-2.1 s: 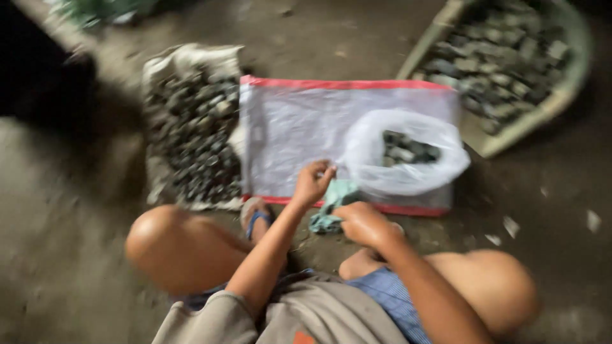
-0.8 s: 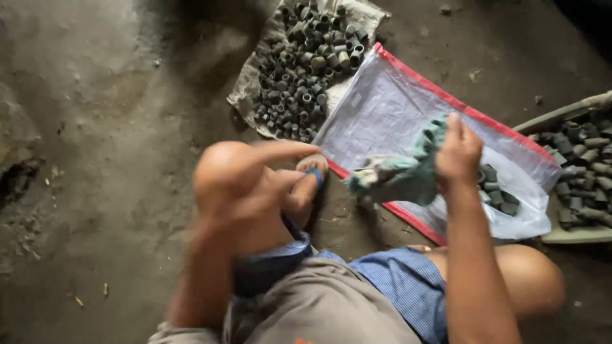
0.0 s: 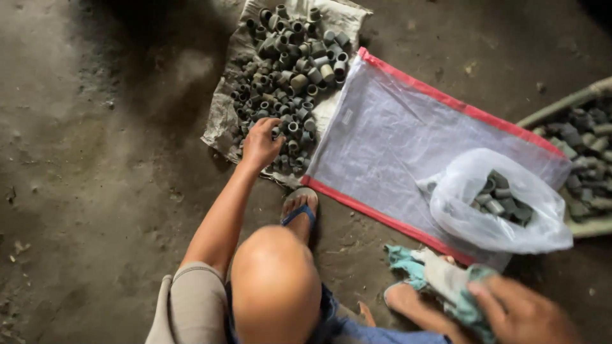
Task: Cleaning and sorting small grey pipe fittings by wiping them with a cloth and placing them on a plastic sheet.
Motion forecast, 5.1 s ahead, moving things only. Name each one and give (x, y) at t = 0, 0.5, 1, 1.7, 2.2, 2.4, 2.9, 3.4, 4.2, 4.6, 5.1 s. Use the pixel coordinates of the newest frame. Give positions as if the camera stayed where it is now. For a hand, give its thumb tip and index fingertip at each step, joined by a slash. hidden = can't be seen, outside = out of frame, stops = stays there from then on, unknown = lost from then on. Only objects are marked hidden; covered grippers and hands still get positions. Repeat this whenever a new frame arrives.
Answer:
teal and grey cloth: (442, 282) (432, 285) (426, 288) (427, 286) (417, 287) (414, 281) (415, 285) (416, 285) (413, 286) (414, 285) (383, 280)
red-edged plastic sheet: (428, 158) (428, 158) (428, 158) (428, 158) (433, 164) (432, 163) (435, 164) (457, 173) (425, 157) stops
small pale threaded plug: hidden hidden hidden hidden (345, 131) (339, 132) (345, 128) (400, 147) (370, 168) (365, 185) (365, 185)
left hand: (284, 137)/(280, 121) (301, 133)/(300, 106) (305, 129)/(314, 122) (315, 127)/(314, 128) (345, 140)/(346, 132) (333, 143)/(339, 136) (346, 136)/(342, 131) (396, 151)/(394, 148) (361, 160)/(361, 145) (297, 125)/(308, 116) (308, 123)/(312, 115)

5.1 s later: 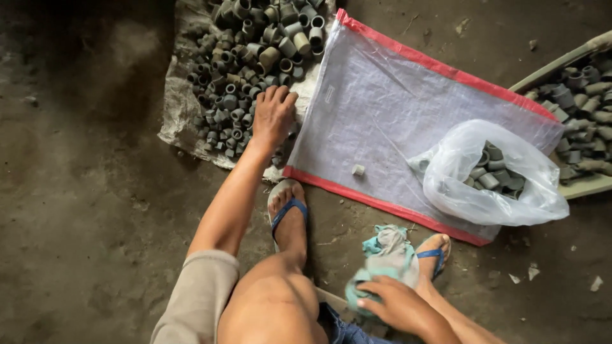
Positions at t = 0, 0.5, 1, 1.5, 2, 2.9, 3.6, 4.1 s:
teal and grey cloth: (384, 268) (358, 262) stops
small pale threaded plug: (359, 171) (355, 173) (357, 151) (358, 128) stops
small dark grey fitting: hidden hidden hidden (287, 106) (348, 102) (362, 115) stops
small blue-grey cap: hidden hidden hidden hidden hidden (303, 114) (367, 122) (361, 118)
left hand: (291, 107)/(294, 98) (315, 166)/(324, 152) (305, 125)/(311, 118) (264, 114)/(262, 105) (301, 111)/(298, 103) (256, 102)/(251, 86) (328, 150)/(326, 139) (322, 184)/(320, 181)
right hand: (360, 301)/(357, 289) (350, 179)/(357, 166) (344, 136)/(351, 119) (286, 119)/(288, 97) (346, 108)/(351, 96) (298, 119)/(302, 106) (375, 127)/(375, 121) (372, 106)/(377, 93)

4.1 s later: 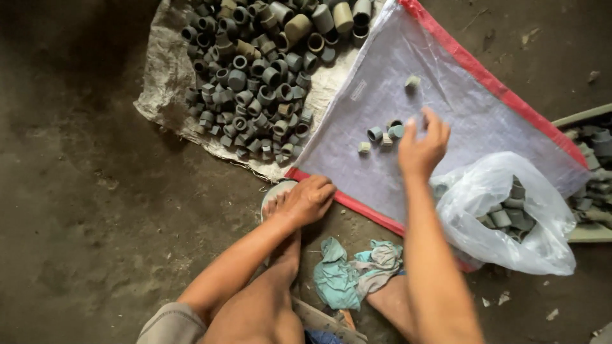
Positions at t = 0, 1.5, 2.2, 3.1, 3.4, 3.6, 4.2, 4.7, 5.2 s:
small blue-grey cap: (396, 133) (396, 133) (396, 133) (396, 133) (396, 133) (396, 133) (394, 132) (374, 139) (315, 101)
small grey threaded fitting: hidden hidden (290, 97) (369, 127) (363, 128) (340, 128) (376, 138) (364, 134) (326, 100)
left hand: (331, 198)/(330, 194) (300, 132)/(303, 131) (269, 80)/(268, 78) (346, 139)/(340, 133) (339, 138)/(335, 133) (336, 124)/(344, 119) (293, 97)/(313, 72) (325, 124)/(329, 117) (333, 193)/(336, 182)
right hand: (411, 122)/(423, 110) (287, 101)/(295, 84) (285, 112)/(287, 100) (367, 134)/(369, 130) (361, 138)/(364, 134) (343, 137)/(344, 131) (364, 155)/(397, 119) (362, 141)/(375, 122) (313, 115)/(326, 78)

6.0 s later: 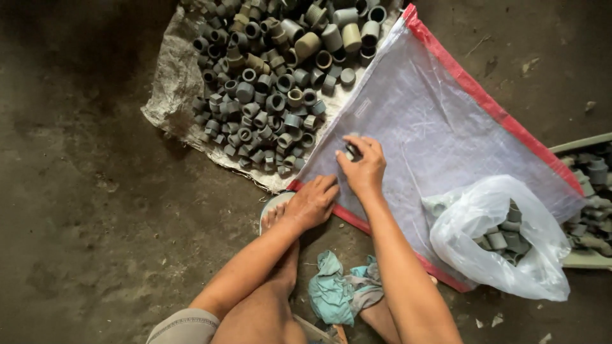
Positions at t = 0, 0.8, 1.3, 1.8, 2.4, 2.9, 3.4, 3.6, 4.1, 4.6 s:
beige pipe coupling: (352, 37) (352, 37) (353, 35) (382, 129) (377, 137) stops
grey pipe coupling: hidden hidden hidden (367, 56) (364, 52) (361, 49) (385, 122) stops
grey pipe coupling: hidden hidden hidden hidden hidden hidden (406, 102) (400, 129) hidden hidden
olive-grey short fitting: hidden hidden hidden hidden hidden hidden (408, 114) (407, 142) (388, 188) (388, 188)
left hand: (333, 204)/(337, 191) (332, 196)/(332, 192) (334, 196)/(331, 192) (332, 202)/(333, 193) (331, 200)/(331, 193) (332, 196)/(330, 194) (331, 203)/(332, 196) (332, 198)/(332, 193) (350, 29)/(358, 1) (346, 31)/(358, 6)
right hand: (338, 155)/(346, 140) (352, 56)/(361, 27) (344, 46)/(361, 28) (382, 137)/(393, 124) (356, 62)/(361, 38) (358, 54)/(365, 39) (415, 102)/(411, 104) (412, 126)/(417, 122) (363, 39)/(379, 5) (365, 37)/(388, 8)

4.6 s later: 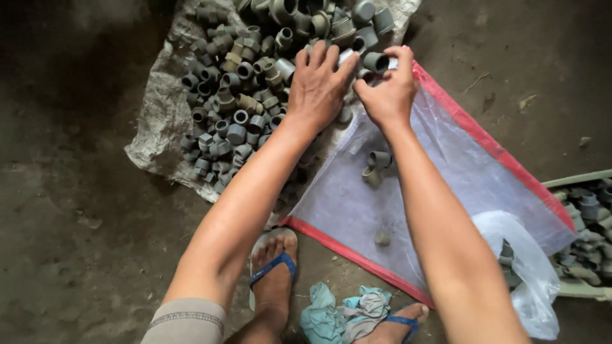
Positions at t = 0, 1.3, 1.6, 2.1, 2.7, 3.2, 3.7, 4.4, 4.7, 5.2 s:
dark grey pipe coupling: (376, 62) (400, 154) (400, 154) hidden hidden hidden hidden hidden hidden hidden
light blue-grey pipe coupling: (347, 57) (358, 176) stops
bunch of grey couplings: (373, 17) (362, 30) (365, 42) (416, 119) (402, 154) stops
grey pipe coupling: hidden hidden hidden hidden hidden (354, 51) (385, 63) (372, 71) (423, 148) (426, 159)
left hand: (341, 75)/(354, 53) (343, 183)/(359, 164) (344, 181)/(358, 165) (360, 169)/(364, 154) (341, 31)/(340, 29) (300, 7)/(301, 5) (346, 53)/(345, 53) (351, 58)/(358, 35) (386, 156)/(396, 133) (331, 109)/(340, 94)
right hand: (360, 80)/(385, 55) (361, 56)/(364, 7) (358, 65)/(367, 19) (393, 135)/(431, 100) (394, 191)/(420, 159) (360, 55)/(365, 30) (373, 64)/(379, 63) (371, 82)/(381, 69) (419, 156)/(431, 151) (381, 145)/(391, 126)

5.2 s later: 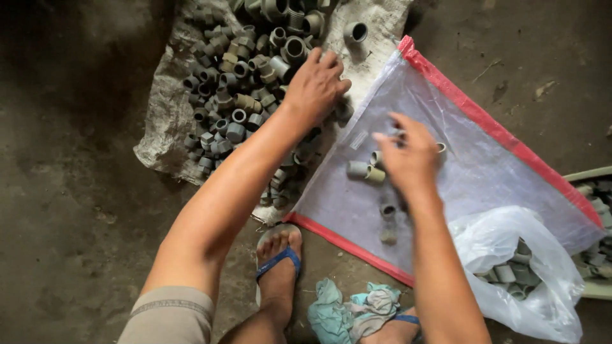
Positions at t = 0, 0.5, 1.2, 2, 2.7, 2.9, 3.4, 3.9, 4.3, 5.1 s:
olive-grey short fitting: (388, 236) (388, 236) (388, 236) (388, 236) (388, 236) (388, 236) (388, 236) (388, 236) (386, 233) (418, 194)
grey pipe coupling: hidden (391, 115) (419, 182) (384, 200) stops
light grey pipe coupling: hidden (356, 60) (374, 161) (350, 232) stops
tan pipe coupling: hidden hidden (329, 81) (329, 81) (313, 109) (347, 124) (422, 155) (433, 177) (448, 164) (448, 164)
tan pipe coupling: hidden hidden (303, 96) (303, 96) (303, 96) (305, 93) (409, 168) (415, 181) stops
light blue-grey pipe coupling: hidden hidden hidden (276, 66) (276, 66) (276, 66) (282, 64) (287, 62) (363, 165) (359, 171)
left hand: (330, 101)/(339, 85) (355, 76)/(358, 47) (378, 178)/(383, 152) (317, 164)/(321, 157) (278, 93)/(278, 78) (279, 89)/(285, 77) (280, 75)/(279, 79) (294, 92)/(300, 79) (362, 186)/(373, 180) (348, 182)/(358, 163)
right hand: (381, 135)/(389, 116) (400, 111)/(391, 105) (431, 179)/(421, 170) (331, 77)/(339, 48) (313, 105)/(315, 78) (305, 109)/(305, 96) (415, 165)/(418, 158) (427, 185)/(431, 181) (391, 233)/(420, 217) (437, 222)/(434, 209)

